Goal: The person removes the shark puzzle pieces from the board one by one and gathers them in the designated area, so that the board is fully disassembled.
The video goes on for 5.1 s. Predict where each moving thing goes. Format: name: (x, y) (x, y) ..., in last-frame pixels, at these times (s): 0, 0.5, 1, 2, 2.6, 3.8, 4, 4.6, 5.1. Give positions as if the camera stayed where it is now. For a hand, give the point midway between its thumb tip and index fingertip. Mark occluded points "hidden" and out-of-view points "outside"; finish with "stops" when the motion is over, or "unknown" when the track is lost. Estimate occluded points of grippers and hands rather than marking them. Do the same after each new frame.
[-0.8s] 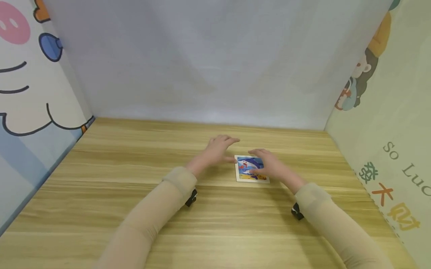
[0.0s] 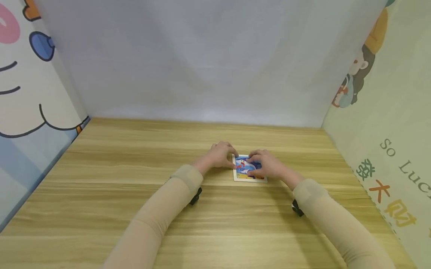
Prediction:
light blue and white corner puzzle piece: (240, 160) (240, 160) (240, 159) (219, 139) (193, 142) (183, 150) stops
left hand: (234, 160) (234, 159) (234, 157) (216, 135) (191, 138) (187, 143) (197, 140) (226, 145) (238, 158)

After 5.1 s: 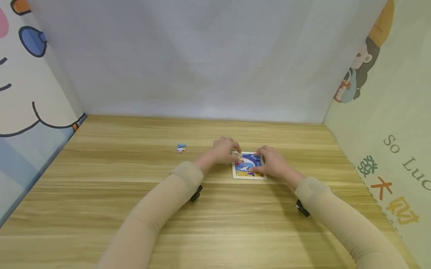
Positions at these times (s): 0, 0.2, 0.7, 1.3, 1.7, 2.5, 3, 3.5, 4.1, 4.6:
dark blue shark fin puzzle piece: (249, 158) (249, 158) (248, 157) (248, 156) (248, 156) (243, 148) (229, 141) (209, 142) (198, 148) (198, 149)
left hand: (237, 156) (239, 158) (239, 158) (239, 155) (240, 153) (235, 145) (222, 138) (204, 139) (194, 145) (196, 141)

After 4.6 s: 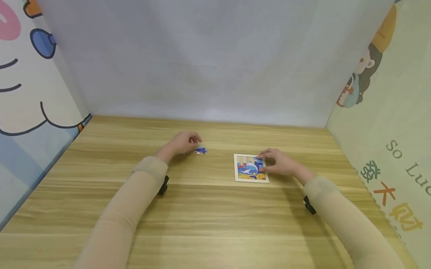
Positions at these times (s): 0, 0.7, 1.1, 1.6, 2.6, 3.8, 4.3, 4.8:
sky blue corner puzzle piece: (259, 161) (259, 161) (259, 161) (259, 161) (259, 159) (252, 151) (236, 148) (221, 149)
left hand: (198, 143) (226, 142) (244, 151) (251, 161) (253, 156) (246, 145) (232, 142) (218, 144)

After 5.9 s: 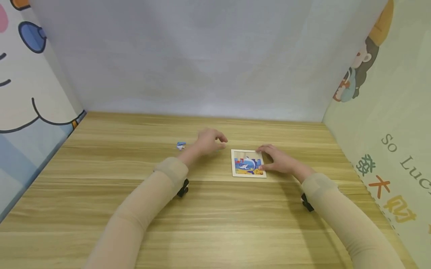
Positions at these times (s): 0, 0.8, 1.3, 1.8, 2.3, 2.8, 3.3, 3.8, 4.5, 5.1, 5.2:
red and blue puzzle piece: (239, 162) (239, 162) (240, 162) (239, 160) (240, 158) (233, 153) (218, 154) (195, 155) (180, 158) stops
left hand: (223, 143) (235, 161) (235, 162) (234, 160) (234, 155) (226, 150) (211, 150) (190, 150) (177, 152) stops
right hand: (253, 157) (248, 161) stops

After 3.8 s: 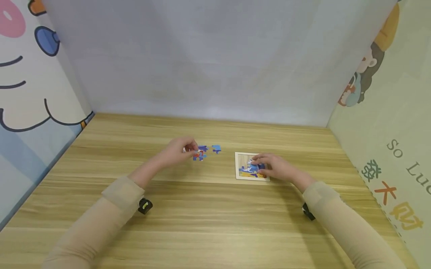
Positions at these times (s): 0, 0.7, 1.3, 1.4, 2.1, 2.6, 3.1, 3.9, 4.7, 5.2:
red and blue puzzle piece: (199, 156) (185, 159) stops
left hand: (195, 152) (182, 153) (181, 153) (181, 153) (202, 148) (228, 149) (243, 154) (246, 165) (246, 161) (246, 157)

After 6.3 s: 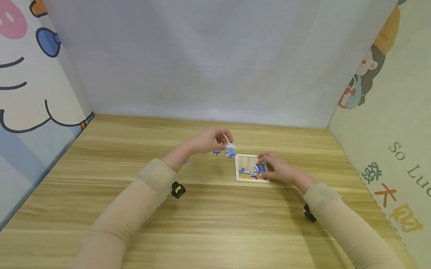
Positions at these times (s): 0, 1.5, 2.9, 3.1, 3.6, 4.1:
white and light blue center puzzle piece: (230, 150) (200, 161) stops
left hand: (226, 145) (198, 156) (232, 153) (240, 156) (249, 164) (250, 166)

